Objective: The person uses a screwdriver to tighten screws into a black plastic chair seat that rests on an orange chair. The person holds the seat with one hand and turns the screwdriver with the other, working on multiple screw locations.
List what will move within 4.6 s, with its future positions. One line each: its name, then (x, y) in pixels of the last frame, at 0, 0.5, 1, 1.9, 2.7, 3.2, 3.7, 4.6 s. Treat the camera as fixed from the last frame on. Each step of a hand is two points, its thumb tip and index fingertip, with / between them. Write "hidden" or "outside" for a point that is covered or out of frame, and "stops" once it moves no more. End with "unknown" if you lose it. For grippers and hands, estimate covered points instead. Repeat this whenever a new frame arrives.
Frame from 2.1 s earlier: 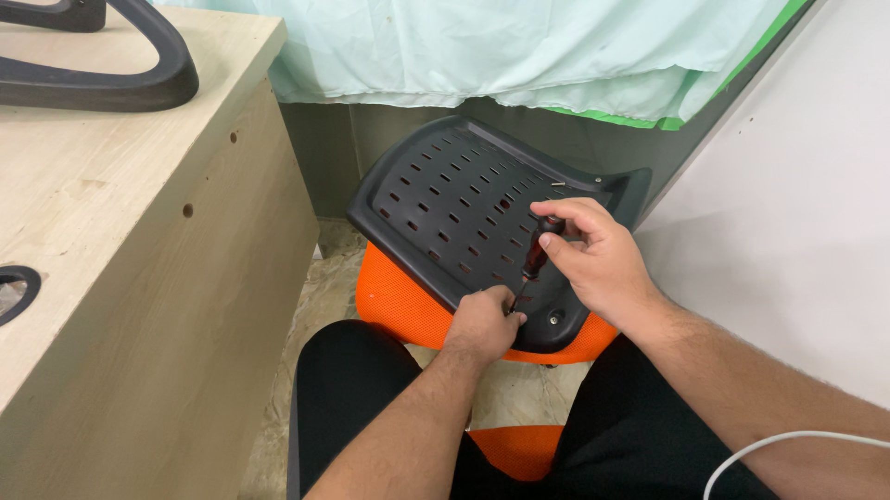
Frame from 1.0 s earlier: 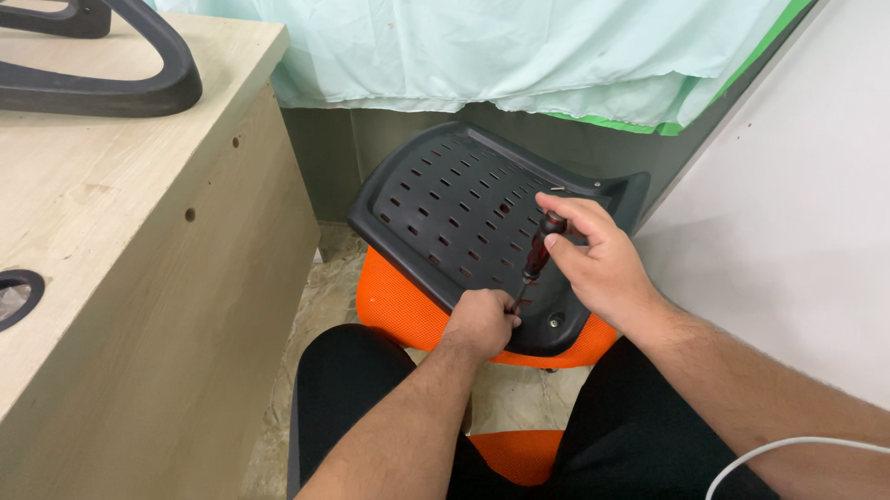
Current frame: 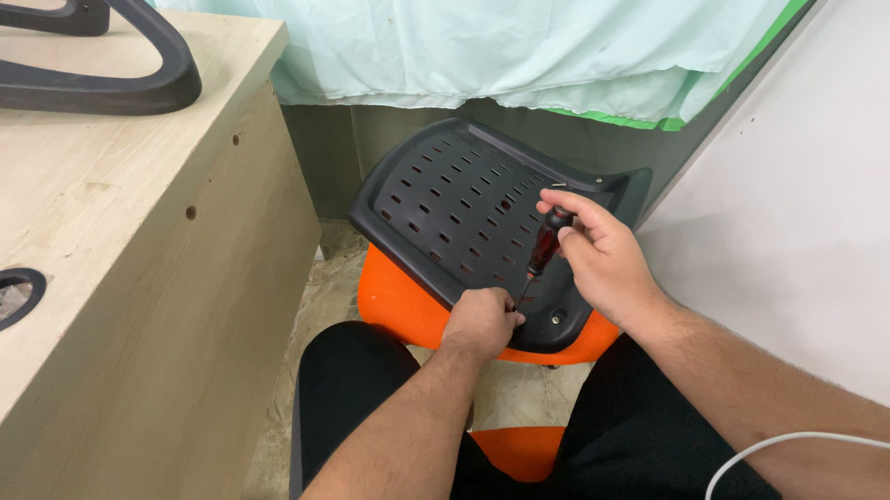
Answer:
red and black screwdriver: (542, 253) (542, 254) (544, 254) (546, 247) (572, 266) stops
silver screw: (556, 319) (556, 319) (556, 319) (556, 319) hidden hidden hidden (524, 307)
left hand: (521, 322)/(509, 319) (527, 320)/(508, 316) (523, 320)/(512, 317) (518, 305)/(505, 305) (558, 310)/(544, 312) (531, 319)/(522, 315) (520, 308)/(493, 306) (517, 305)/(502, 297)
right hand: (560, 231)/(541, 197) (548, 235)/(541, 198) (555, 232)/(559, 180) (556, 237)/(556, 188) (590, 260)/(588, 237) (593, 251)/(591, 234) (595, 242)/(594, 224) (606, 239)/(604, 223)

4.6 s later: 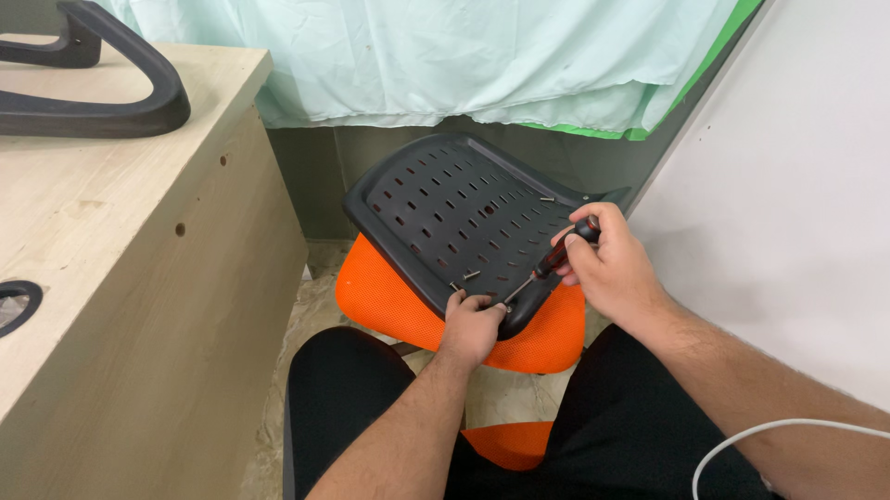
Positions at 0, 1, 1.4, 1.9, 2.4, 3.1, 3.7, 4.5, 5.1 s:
right hand: (575, 236)/(573, 222) (569, 239)/(570, 221) (564, 243)/(565, 223) (559, 260)/(545, 237) (553, 253)/(539, 218) (549, 242)/(534, 211) (555, 240)/(545, 199) (566, 253)/(571, 219) (567, 255)/(571, 220)

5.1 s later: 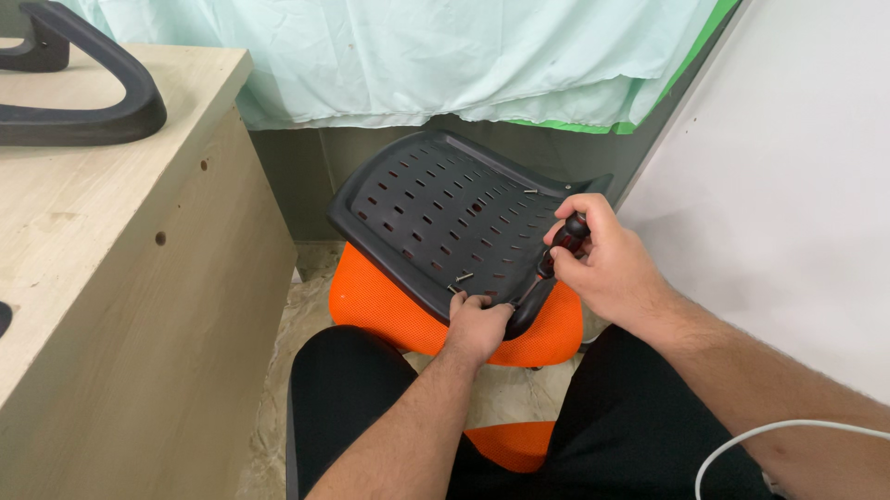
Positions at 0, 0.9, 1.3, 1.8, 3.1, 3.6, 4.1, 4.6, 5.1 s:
left hand: (507, 308)/(485, 302) (507, 308)/(487, 301) (506, 307)/(485, 301) (505, 308)/(492, 303) (525, 335)/(508, 304) (525, 336)/(510, 304) stops
right hand: (559, 253)/(561, 218) (554, 258)/(556, 223) (554, 255)/(560, 220) (554, 252)/(563, 217) (557, 252)/(567, 218) (555, 251)/(563, 217) (550, 262)/(556, 228) (548, 252)/(542, 209) (555, 252)/(561, 225)

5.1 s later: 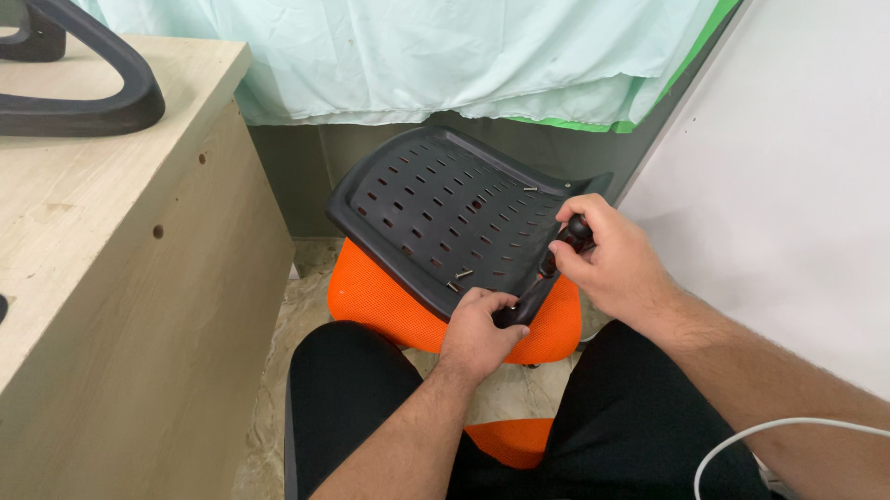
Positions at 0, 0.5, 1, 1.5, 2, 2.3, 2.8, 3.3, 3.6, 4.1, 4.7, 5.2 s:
right hand: (557, 249)/(563, 221) (550, 251)/(565, 196) (549, 240)/(536, 200) (554, 234)/(540, 207) (571, 224)/(546, 200) (565, 224)/(548, 199) (570, 225)/(546, 202) (546, 223)/(530, 199) (554, 224)/(535, 201) (553, 224)/(539, 205) (569, 224)/(545, 201) (553, 224)/(536, 201)

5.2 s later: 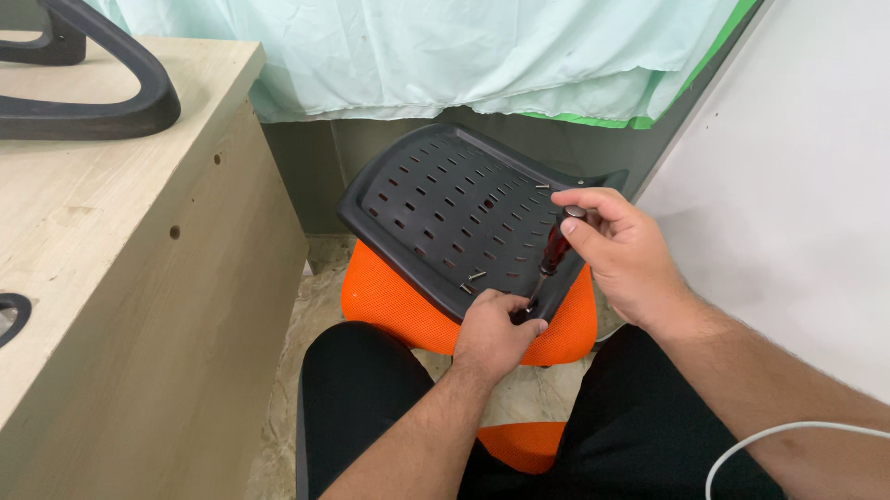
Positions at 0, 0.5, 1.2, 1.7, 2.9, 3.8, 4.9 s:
left hand: (544, 325)/(526, 299) (543, 335)/(523, 304) (542, 323)/(520, 288) (543, 334)/(519, 285) (542, 297)/(532, 264) (568, 260)/(560, 240) (572, 266)/(559, 250)
right hand: (568, 222)/(551, 199) (569, 220)/(552, 194) (569, 219)/(555, 197) (574, 219)/(562, 189) (573, 224)/(546, 205) (590, 215)/(567, 193) (578, 216)/(558, 202)

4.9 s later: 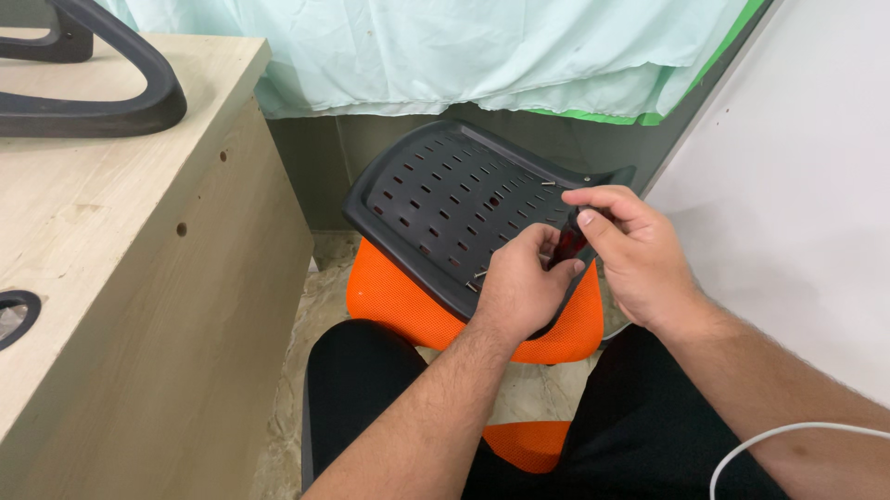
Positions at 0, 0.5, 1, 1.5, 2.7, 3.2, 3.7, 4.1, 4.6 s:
left hand: (578, 265)/(565, 249) (572, 260)/(569, 238) (577, 265)/(562, 246) (576, 262)/(571, 246) (531, 304)/(538, 298) (533, 307)/(532, 301) (531, 311)/(526, 310) (529, 309)/(528, 305) (534, 304)/(537, 297)

